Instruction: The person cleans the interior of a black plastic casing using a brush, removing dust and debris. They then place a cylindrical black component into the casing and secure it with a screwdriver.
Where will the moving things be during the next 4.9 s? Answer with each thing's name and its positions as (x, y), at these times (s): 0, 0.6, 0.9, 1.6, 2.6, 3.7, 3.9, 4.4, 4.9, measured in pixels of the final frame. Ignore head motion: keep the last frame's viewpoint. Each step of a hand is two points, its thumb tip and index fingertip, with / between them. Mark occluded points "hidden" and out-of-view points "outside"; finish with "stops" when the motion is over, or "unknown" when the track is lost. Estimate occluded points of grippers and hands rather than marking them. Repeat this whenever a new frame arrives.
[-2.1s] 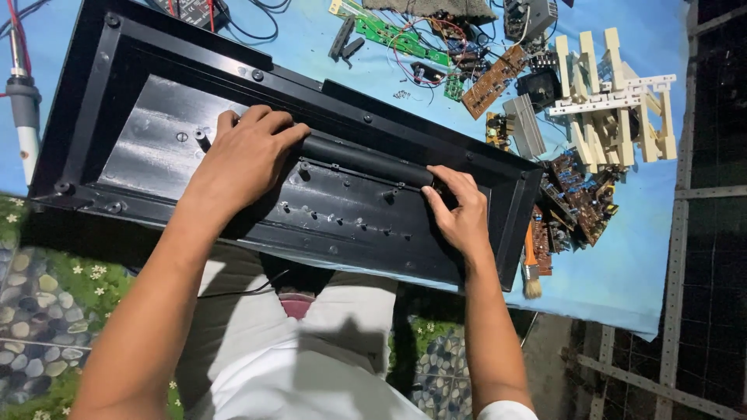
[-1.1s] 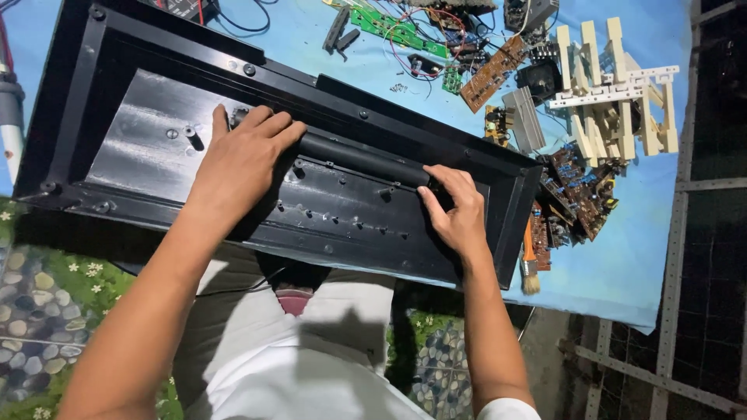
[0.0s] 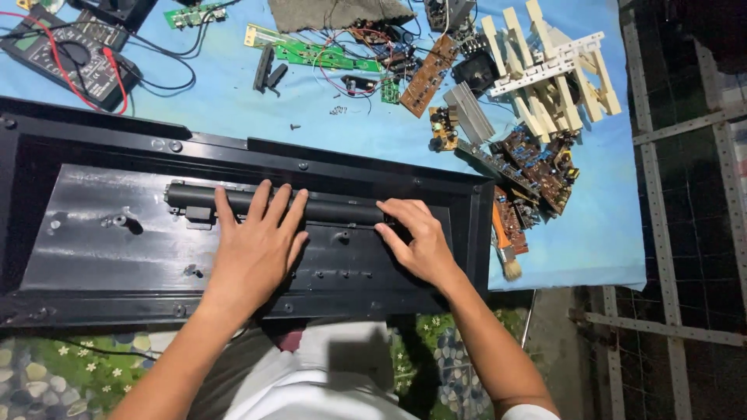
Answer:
small metal screw: hidden hidden hidden hidden (339, 108) (358, 199) stops
left hand: (301, 235)/(306, 197) (280, 230)/(310, 198) (280, 235)/(312, 198) (275, 234)/(316, 191) (275, 237)/(315, 192) (283, 232)/(314, 194) stops
right hand: (379, 227)/(378, 206) (391, 177)/(392, 170) (364, 113)/(358, 105) (336, 101)/(336, 100) (341, 107)/(341, 103) (362, 198)/(359, 197) (365, 199)/(357, 194) (360, 185)/(354, 192) (361, 193)/(350, 192)

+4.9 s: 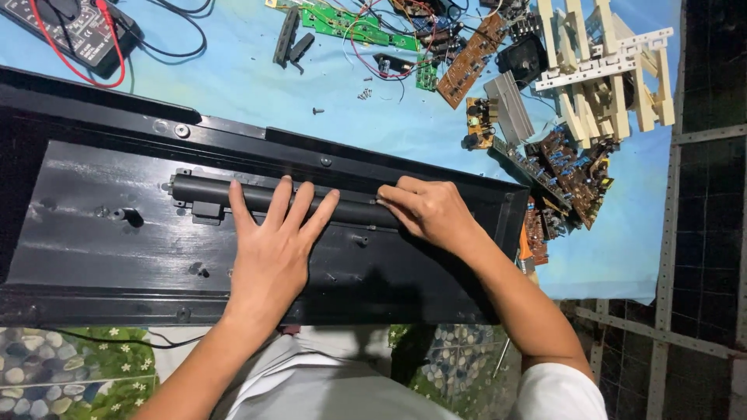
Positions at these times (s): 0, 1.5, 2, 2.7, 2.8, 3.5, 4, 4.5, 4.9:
right hand: (387, 195)/(374, 193) (383, 197)/(379, 196) (393, 192)/(379, 193) (386, 195)/(374, 194) (382, 196)/(374, 195) (369, 200)/(407, 200) (377, 194)/(414, 200) (381, 197)/(412, 198) (423, 200)/(432, 199)

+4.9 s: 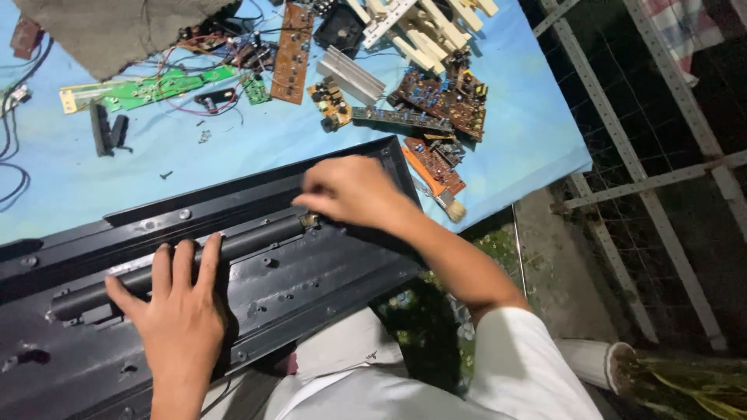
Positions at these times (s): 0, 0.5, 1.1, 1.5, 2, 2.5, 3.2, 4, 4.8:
small screwdriver: hidden hidden hidden (346, 163) (275, 188) (266, 192) (261, 196) (257, 200) (257, 203)
right hand: (297, 201)/(308, 195) (426, 191)/(427, 173) (415, 172)/(416, 170) (340, 159)/(354, 113) (273, 191)/(267, 149) (267, 192)/(257, 152) (263, 196)/(252, 156) (260, 198)/(246, 161) (247, 206)/(242, 176)

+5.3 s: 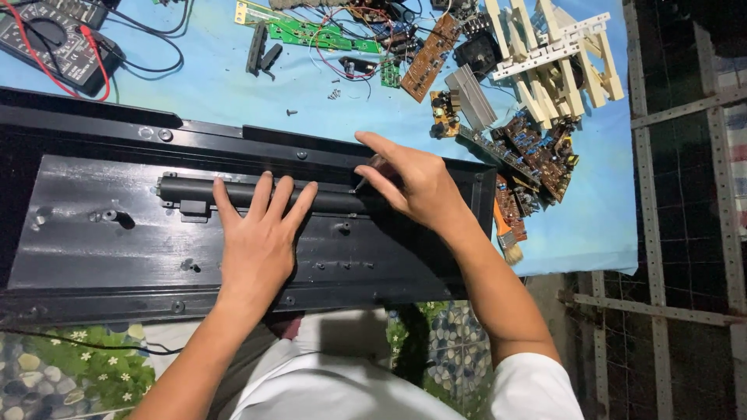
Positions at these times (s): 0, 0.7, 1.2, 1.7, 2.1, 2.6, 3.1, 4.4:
right hand: (362, 167)/(358, 132) (363, 175)/(358, 138) (363, 174)/(359, 135) (366, 175)/(358, 139) (366, 176)/(362, 141) (364, 174)/(365, 143) (361, 174)/(361, 141) (370, 181)/(373, 147)

